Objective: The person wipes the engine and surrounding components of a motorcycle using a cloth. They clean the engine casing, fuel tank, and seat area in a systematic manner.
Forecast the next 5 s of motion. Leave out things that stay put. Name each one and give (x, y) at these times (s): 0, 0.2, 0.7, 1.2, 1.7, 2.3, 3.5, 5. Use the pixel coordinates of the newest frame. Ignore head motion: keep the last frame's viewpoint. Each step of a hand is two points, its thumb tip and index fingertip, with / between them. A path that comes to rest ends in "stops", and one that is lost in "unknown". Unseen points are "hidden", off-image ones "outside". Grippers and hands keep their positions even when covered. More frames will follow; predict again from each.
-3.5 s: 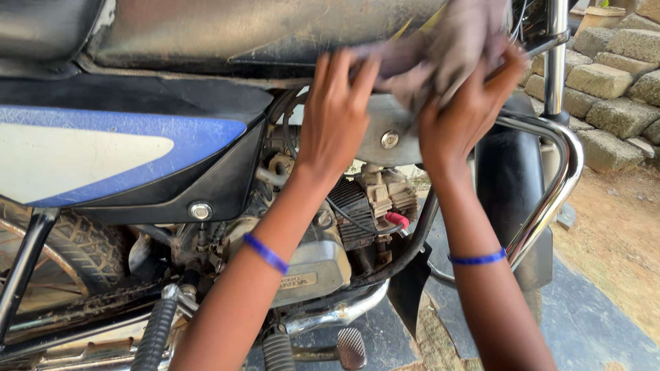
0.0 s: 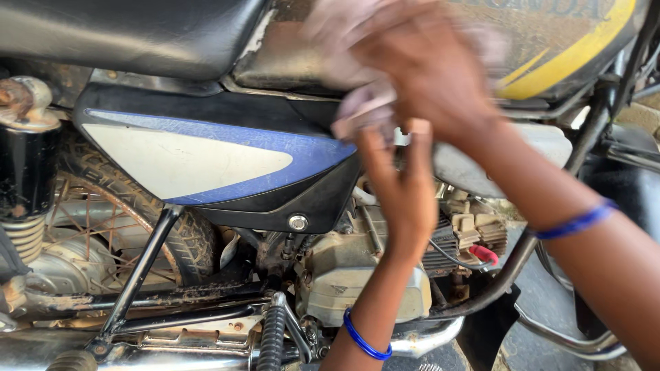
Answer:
pale mauve cloth: (387, 57) (442, 51) (382, 66) (420, 55) (529, 52) (392, 47) (237, 125) (290, 146)
left hand: (414, 126)/(376, 98) (439, 125)/(397, 91) (414, 130)/(389, 113) (447, 113)/(416, 84) (568, 157)/(515, 92) (401, 64)/(356, 26) (223, 184)/(205, 169) (322, 218)/(308, 214)
right hand: (394, 96)/(366, 52) (413, 27)/(438, 10) (381, 89)/(356, 55) (382, 38)/(397, 1) (600, 47)/(629, 22) (349, 47)/(357, 11) (219, 162)/(191, 129) (279, 185)/(226, 165)

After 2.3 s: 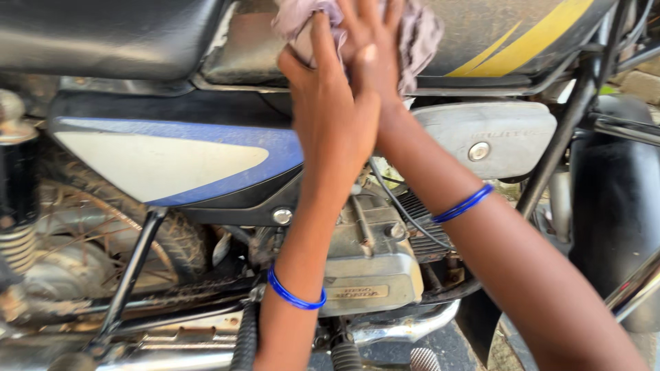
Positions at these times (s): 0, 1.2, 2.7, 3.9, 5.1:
pale mauve cloth: (359, 36) (209, 125) (263, 144) (368, 149) (375, 224)
left hand: (367, 53)/(318, 15) (192, 188)/(175, 173) (304, 214)/(292, 211) (394, 227)/(391, 221) (404, 301)/(407, 306)
right hand: (317, 38)/outside (194, 164)/(160, 132) (256, 184)/(199, 167) (337, 173)/(318, 169) (342, 241)/(344, 231)

